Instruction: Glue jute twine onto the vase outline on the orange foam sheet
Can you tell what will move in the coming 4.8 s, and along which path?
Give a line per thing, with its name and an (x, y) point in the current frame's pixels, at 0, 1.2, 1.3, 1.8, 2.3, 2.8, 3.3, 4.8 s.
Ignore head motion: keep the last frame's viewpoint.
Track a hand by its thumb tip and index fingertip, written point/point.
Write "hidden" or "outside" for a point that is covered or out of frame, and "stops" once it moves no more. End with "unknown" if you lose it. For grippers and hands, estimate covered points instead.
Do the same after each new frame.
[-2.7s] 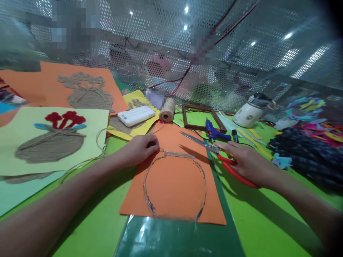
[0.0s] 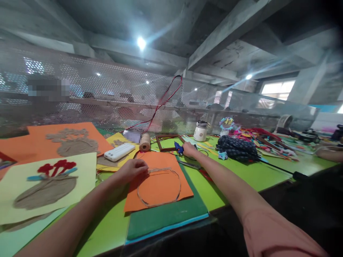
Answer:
blue hot glue gun: (180, 149) (162, 163) (161, 164) (161, 163) (163, 162) (165, 160) (161, 162) (166, 160)
strand of jute twine: (151, 170) (142, 167) (142, 167) (146, 165) stops
left hand: (149, 169)/(147, 172) (139, 159)/(137, 162) (140, 161)/(138, 162) (147, 165)/(143, 168) stops
right hand: (180, 151)/(181, 147) (165, 168)/(167, 169) (164, 168)/(166, 169) (163, 167)/(166, 169) (164, 166)/(167, 169) (166, 164)/(168, 167) (162, 166)/(168, 169) (166, 163)/(170, 166)

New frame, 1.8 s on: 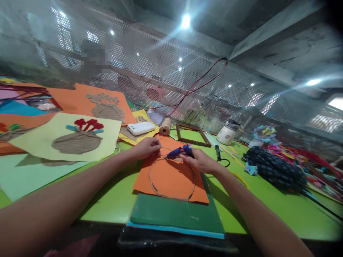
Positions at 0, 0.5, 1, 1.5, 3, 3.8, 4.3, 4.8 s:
blue hot glue gun: (179, 151) (181, 151) (184, 150) (179, 151) (186, 150) (195, 149) stops
right hand: (180, 156)/(182, 160) (182, 156)/(184, 160) (185, 154)/(186, 159) (179, 155)/(184, 161) (185, 154)/(188, 158) (195, 153)/(200, 158) (198, 153)/(207, 160) (198, 153)/(204, 160)

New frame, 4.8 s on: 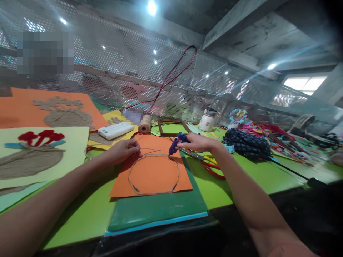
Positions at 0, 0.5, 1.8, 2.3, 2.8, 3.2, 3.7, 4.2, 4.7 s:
blue hot glue gun: (176, 143) (176, 144) (175, 144) (178, 136) (172, 141) (187, 123) (181, 138) stops
strand of jute twine: (145, 148) (145, 149) (145, 149) (145, 149) (144, 147) (142, 142) (151, 152) (157, 153) (157, 154)
left hand: (144, 150)/(138, 152) (144, 150)/(139, 152) (144, 150)/(138, 152) (144, 150)/(139, 152) (142, 148)/(137, 151) (142, 143)/(139, 146) (149, 153)/(148, 154) (147, 154)/(147, 156) (148, 154)/(146, 158)
right hand: (177, 146)/(185, 151) (177, 146)/(185, 150) (177, 148)/(183, 149) (179, 139)/(183, 145) (173, 146)/(175, 149) (187, 126)/(186, 121) (183, 139)/(184, 136) (173, 152)/(172, 154) (175, 155)/(170, 158)

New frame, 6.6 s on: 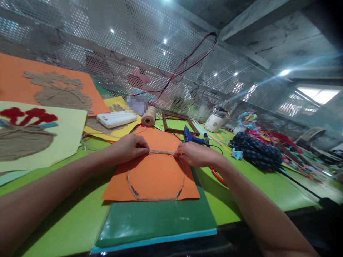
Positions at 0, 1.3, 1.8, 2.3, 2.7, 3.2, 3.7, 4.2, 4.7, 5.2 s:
strand of jute twine: (160, 151) (160, 152) (160, 152) (157, 152) (157, 152) (154, 152) (153, 152) (155, 152) (154, 152) (150, 151)
left hand: (150, 151)/(147, 154) (149, 151)/(147, 153) (148, 151)/(147, 152) (142, 151)/(143, 153) (141, 151)/(144, 153) (141, 151)/(143, 153) stops
right hand: (182, 158)/(180, 163) (179, 159)/(176, 163) (179, 160)/(181, 165) (179, 160)/(181, 167) (178, 158)/(178, 164) (171, 156)/(164, 157) (170, 159)/(162, 160) (173, 155)/(170, 161) (173, 155)/(171, 160) (170, 159)/(154, 155)

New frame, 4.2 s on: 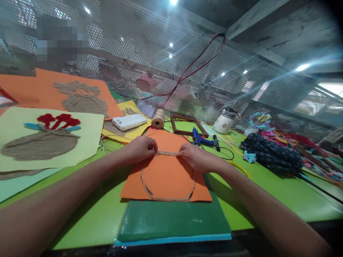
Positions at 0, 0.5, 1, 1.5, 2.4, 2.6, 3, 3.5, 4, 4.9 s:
scissors with red and yellow handles: (233, 165) (233, 165) (233, 165) (233, 165) (233, 165) (233, 165) (233, 165) (233, 165) (233, 165) (223, 164)
strand of jute twine: (165, 153) (165, 153) (160, 152) (159, 152) stops
right hand: (183, 156)/(180, 162) (183, 157)/(181, 161) (180, 160)/(164, 156) (177, 161)/(165, 158) (173, 161)/(158, 155) (175, 158)/(162, 153) (188, 135)/(190, 137) (217, 137)/(218, 141) (206, 144)/(203, 133) (244, 182)/(223, 163)

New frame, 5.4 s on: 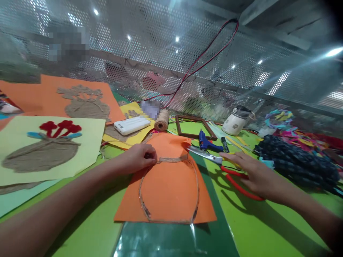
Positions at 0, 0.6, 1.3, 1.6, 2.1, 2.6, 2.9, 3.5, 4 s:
scissors with red and yellow handles: (222, 172) (208, 163) (193, 163) (192, 162) (193, 163) (192, 164) (192, 165) (192, 165) (200, 154)
strand of jute twine: (159, 161) (159, 161) (159, 163) (159, 162) (159, 162) (158, 163) (158, 162) (157, 161) (155, 149)
left hand: (155, 161)/(154, 163) (155, 160)/(156, 163) (155, 160)/(155, 163) (157, 160)/(156, 163) (157, 160)/(156, 163) (156, 160)/(156, 164) (156, 160)/(156, 164) (153, 160)/(154, 163) (154, 148)/(153, 152)

